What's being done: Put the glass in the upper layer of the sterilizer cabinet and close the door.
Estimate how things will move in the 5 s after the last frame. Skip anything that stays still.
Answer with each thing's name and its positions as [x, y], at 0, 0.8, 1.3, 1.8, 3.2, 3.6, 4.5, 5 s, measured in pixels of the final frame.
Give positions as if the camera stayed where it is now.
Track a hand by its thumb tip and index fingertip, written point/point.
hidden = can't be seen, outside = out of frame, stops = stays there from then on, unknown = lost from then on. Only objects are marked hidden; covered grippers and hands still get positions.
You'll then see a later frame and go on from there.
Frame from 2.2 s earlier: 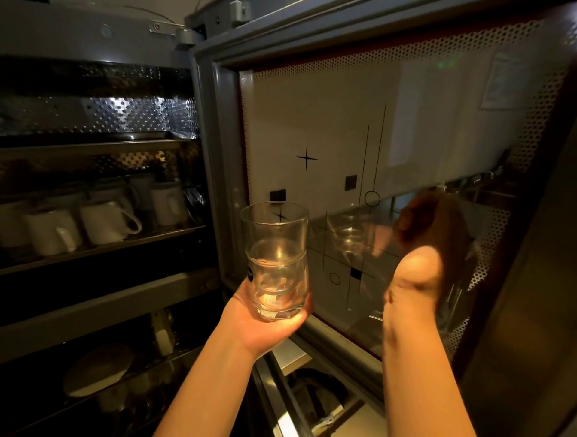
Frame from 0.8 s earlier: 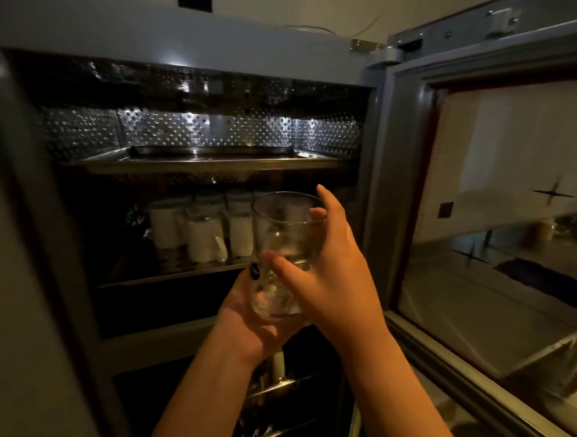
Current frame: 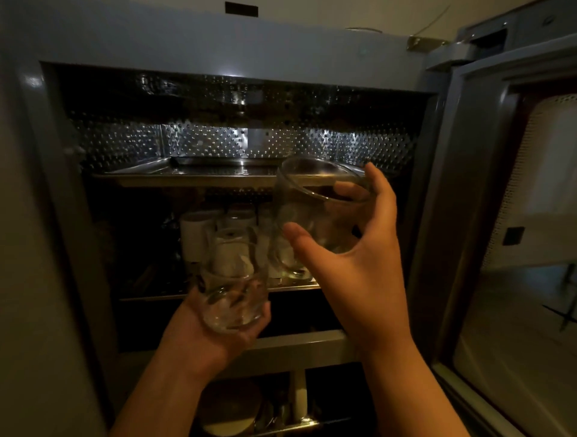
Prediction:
tall clear glass: [316, 216] [359, 163] [353, 156] [344, 148] [333, 148] [334, 148] [322, 146] [321, 146]
short clear glass with black sticker: [233, 293] [162, 255] [193, 229] [204, 227] [236, 225] stops
left hand: [211, 270]/[242, 266] [145, 247]/[178, 241] [180, 222]/[210, 218] [192, 218]/[218, 214] [227, 217]/[247, 212] [224, 214]/[245, 209] [219, 210]/[242, 206] [219, 212]/[243, 210]
right hand: [287, 231]/[365, 161] [334, 188]/[381, 137] [339, 177]/[371, 122] [345, 171]/[345, 114] [350, 170]/[346, 130] [326, 159]/[350, 120] [323, 120]/[329, 104] [316, 139]/[324, 110]

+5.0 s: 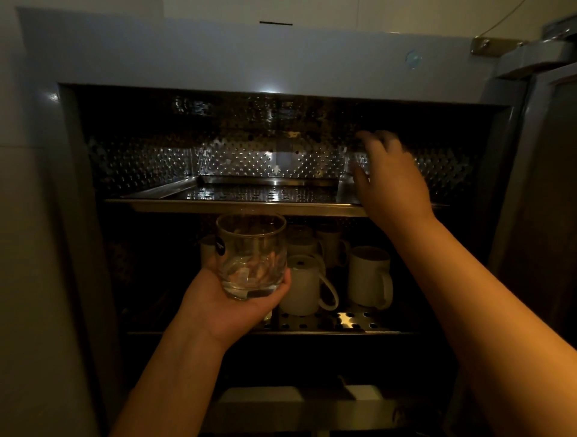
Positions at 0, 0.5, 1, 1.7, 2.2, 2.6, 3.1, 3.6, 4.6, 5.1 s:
short clear glass with black sticker: [252, 256] [248, 248] [228, 235] [240, 184] [265, 172] [277, 176] [277, 176] [272, 171] [269, 165] [265, 173]
left hand: [237, 243]/[265, 241] [230, 236]/[259, 230] [211, 209]/[239, 203] [214, 126]/[224, 131] [295, 139]/[259, 115] [315, 148]/[287, 120] [300, 132]/[284, 139] [283, 168]/[274, 130] [284, 160]/[268, 120] [283, 174]/[268, 141]
right hand: [353, 161]/[362, 128] [313, 181]/[318, 142] [259, 238]/[238, 213] [286, 232]/[270, 202] [306, 238]/[286, 202] [303, 243]/[286, 198] [293, 242]/[280, 195] [285, 230]/[282, 180] [281, 223]/[286, 176] [283, 224]/[282, 188]

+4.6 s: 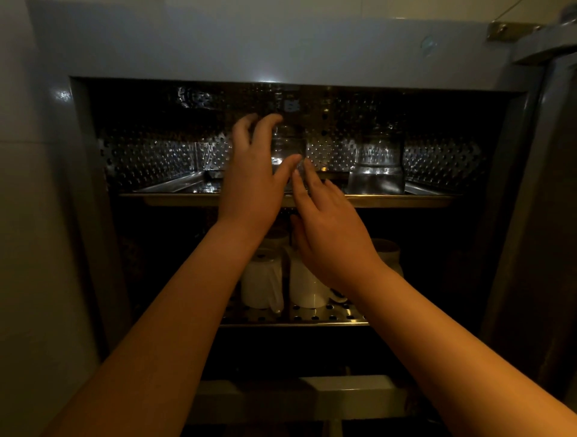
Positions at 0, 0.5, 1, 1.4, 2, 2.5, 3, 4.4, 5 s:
short clear glass with black sticker: [279, 158] [275, 166] [272, 168] [267, 168] [268, 167] [268, 167] [268, 167] hidden hidden
left hand: [296, 152]/[279, 113] [295, 167]/[279, 134] [288, 169]/[269, 135] [273, 201]/[262, 165] [276, 210]/[265, 169] [291, 241]/[272, 195] [559, 432]/[503, 325] unknown
right hand: [294, 216]/[297, 169] [295, 217]/[293, 181] [298, 221]/[293, 181] [292, 218]/[288, 181] [293, 222]/[288, 179] [356, 261]/[359, 212] outside unknown

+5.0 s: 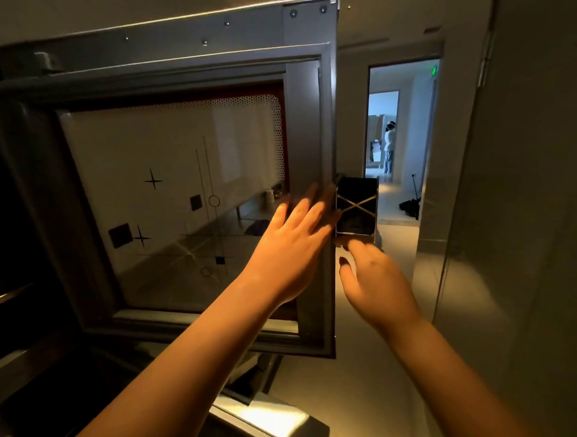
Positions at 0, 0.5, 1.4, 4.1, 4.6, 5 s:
left hand: [312, 250]/[331, 218] [324, 243]/[345, 218] [343, 247]/[341, 227] unknown
right hand: [341, 259]/[336, 253] [347, 260]/[344, 254] [341, 240]/[334, 238] unknown

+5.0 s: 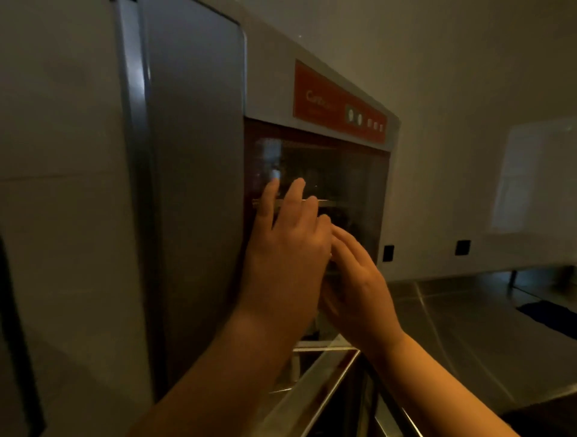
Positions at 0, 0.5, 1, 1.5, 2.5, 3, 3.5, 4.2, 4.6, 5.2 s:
sterilizer door with recessed handle: [383, 410] [383, 410] [383, 410] [383, 410] outside outside outside outside outside outside

